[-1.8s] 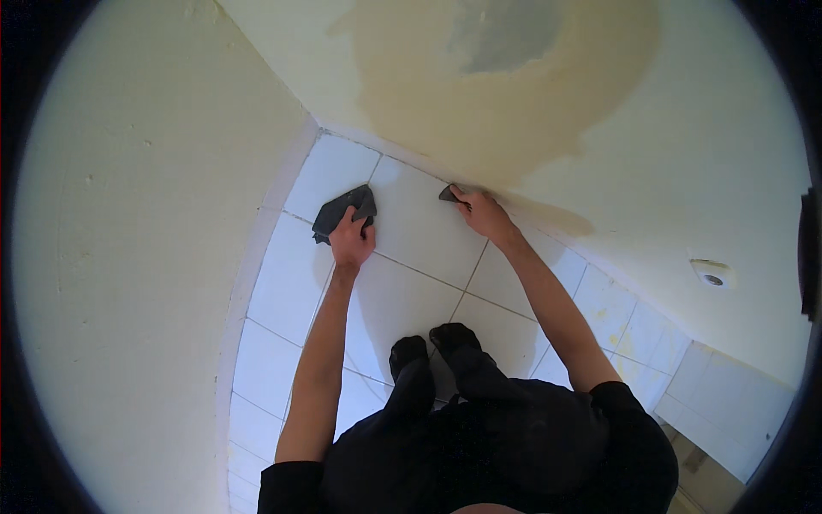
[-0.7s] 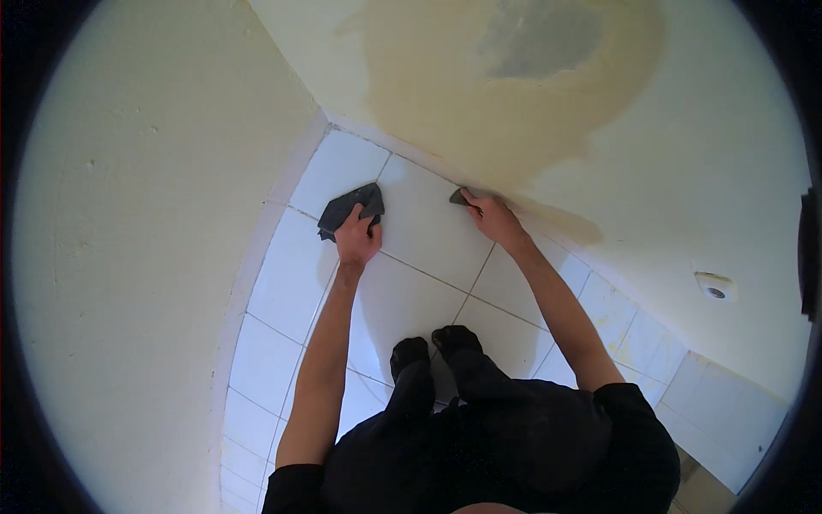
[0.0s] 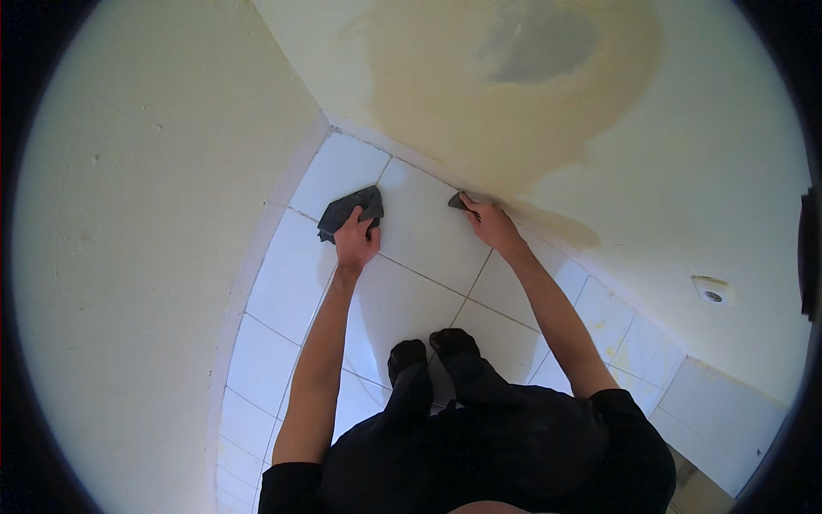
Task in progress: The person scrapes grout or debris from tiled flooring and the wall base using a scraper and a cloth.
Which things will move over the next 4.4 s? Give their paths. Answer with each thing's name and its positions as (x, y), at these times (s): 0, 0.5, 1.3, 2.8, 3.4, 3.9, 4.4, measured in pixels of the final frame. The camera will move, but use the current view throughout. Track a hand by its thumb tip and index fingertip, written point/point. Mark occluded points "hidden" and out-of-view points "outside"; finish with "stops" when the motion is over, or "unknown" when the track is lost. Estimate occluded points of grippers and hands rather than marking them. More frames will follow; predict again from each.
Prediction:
dark gray cloth: (349, 211) (349, 210) (349, 211) (466, 228) (474, 211) (412, 195) (521, 267)
metal scraper with dark handle: (462, 203) (458, 202) (467, 209) (500, 321) (499, 330) (494, 333) (495, 342)
left hand: (373, 228)/(372, 221) (370, 229)/(370, 219) (372, 227)/(371, 219) (479, 225)/(480, 224) (485, 232)/(480, 232) (418, 217)/(411, 215) (537, 288)/(541, 287)
right hand: (471, 211)/(464, 193) (465, 213)/(458, 196) (470, 216)/(463, 197) (504, 328)/(490, 309) (503, 340)/(493, 326) (499, 343)/(485, 328) (505, 349)/(489, 335)

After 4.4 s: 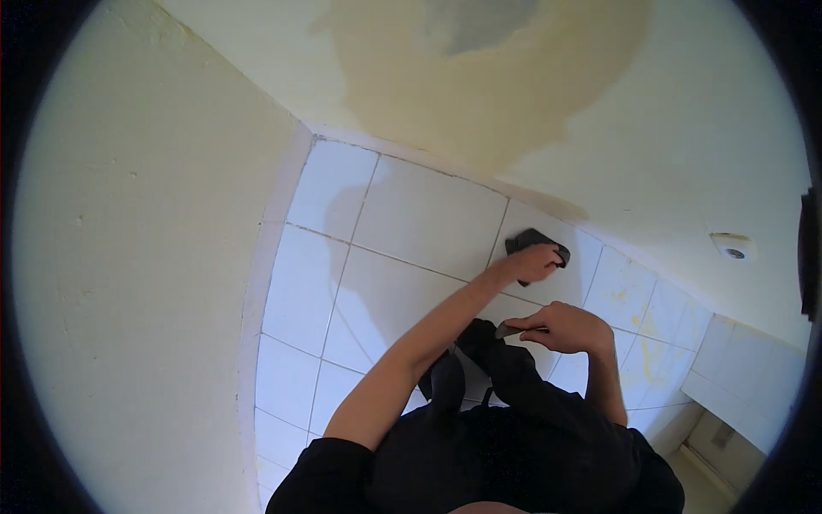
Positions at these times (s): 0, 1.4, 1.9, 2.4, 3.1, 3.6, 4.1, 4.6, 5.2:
dark gray cloth: (534, 247) (320, 210) (343, 213) stops
metal scraper with dark handle: (514, 330) (464, 199) (456, 189) stops
left hand: (553, 267)/(557, 265) (348, 214)/(342, 204) (369, 221)/(365, 211) stops
right hand: (524, 337)/(507, 324) (474, 212)/(466, 190) (468, 201)/(456, 182) (469, 202)/(456, 184) (461, 199)/(451, 180) (461, 196)/(448, 176) (469, 201)/(459, 183) (461, 197)/(449, 177) (464, 200)/(455, 183)

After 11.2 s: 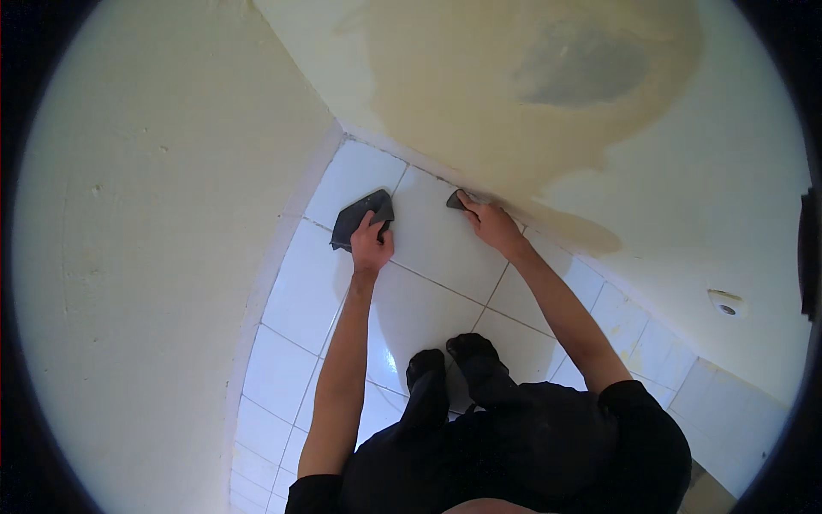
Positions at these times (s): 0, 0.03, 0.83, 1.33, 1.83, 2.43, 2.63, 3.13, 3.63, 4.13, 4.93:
dark gray cloth: (361, 216) (362, 215) (362, 216) (363, 216) (362, 219) (386, 189) (449, 215) (383, 186) (554, 298) (382, 190) (401, 215)
metal scraper with dark handle: (460, 203) (459, 201) (438, 190) (439, 191) (426, 186) (474, 287) (509, 320) (513, 339) (511, 354) (529, 345) (547, 355)
left hand: (385, 230)/(384, 221) (385, 230)/(384, 221) (385, 231)/(385, 222) (386, 232)/(386, 223) (384, 233)/(384, 223) (421, 185)/(417, 186) (482, 229)/(481, 227) (393, 201)/(391, 197) (549, 311)/(551, 310) (412, 200)/(406, 201) (426, 227)/(423, 224)
right hand: (465, 210)/(458, 190) (466, 210)/(459, 191) (446, 200)/(438, 180) (446, 200)/(440, 181) (433, 196)/(428, 177) (483, 297)/(472, 279) (516, 328)/(502, 312) (517, 349)/(504, 334) (517, 364)/(506, 350) (533, 355)/(526, 341) (551, 367)/(550, 360)

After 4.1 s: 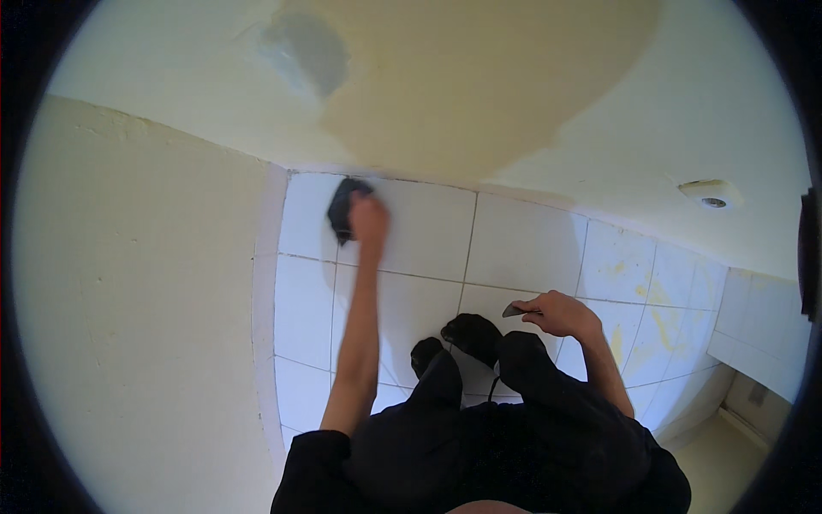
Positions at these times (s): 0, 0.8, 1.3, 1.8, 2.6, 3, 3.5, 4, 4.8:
dark gray cloth: (345, 206) (365, 222) (618, 289) (563, 264) (447, 245) (360, 227) (313, 246) (313, 423) (359, 425)
metal scraper with dark handle: (519, 310) (545, 315) (586, 329) (583, 279) (507, 242) (479, 263) (459, 262) (379, 259) (369, 255)
left hand: (375, 205)/(372, 208) (390, 225)/(388, 224) (614, 295)/(621, 288) (556, 282)/(563, 273) (452, 279)/(452, 270) (367, 239)/(362, 239) (329, 258)/(322, 254) (316, 425)/(314, 427) (363, 424)/(360, 424)
right hand: (525, 319)/(517, 307) (551, 327)/(552, 320) (592, 343)/(592, 342) (593, 290)/(596, 285) (514, 255)/(520, 255) (492, 270)/(498, 266) (471, 267)/(477, 257) (391, 273)/(400, 265) (371, 262)/(380, 269)

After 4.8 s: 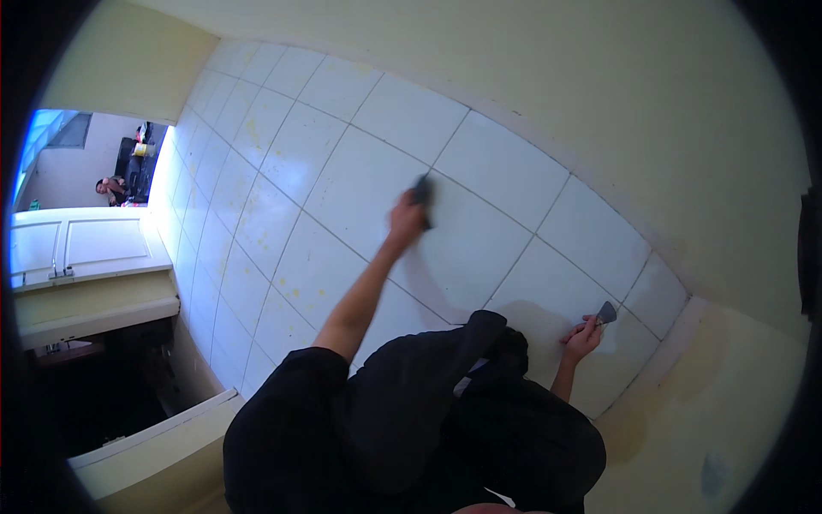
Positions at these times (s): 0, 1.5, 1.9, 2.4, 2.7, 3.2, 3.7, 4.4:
dark gray cloth: (421, 200) (561, 255) (600, 356) (631, 285) (563, 195) (481, 197) (516, 185) (455, 228)
metal scraper with dark handle: (602, 317) (579, 366) (574, 394) (573, 384) (588, 354) (597, 346) (596, 343) (577, 312)
left hand: (424, 209)/(420, 200) (560, 262)/(556, 252) (595, 358)/(600, 351) (622, 288)/(630, 279) (552, 198)/(559, 191) (475, 205)/(475, 200) (511, 195)/(514, 192) (444, 246)/(449, 239)
right hand: (597, 317)/(586, 318) (567, 370)/(585, 370) (562, 398)/(576, 401) (562, 388)/(575, 389) (579, 360)/(592, 357) (584, 351)/(595, 349) (585, 348)/(592, 345) (567, 319)/(576, 314)

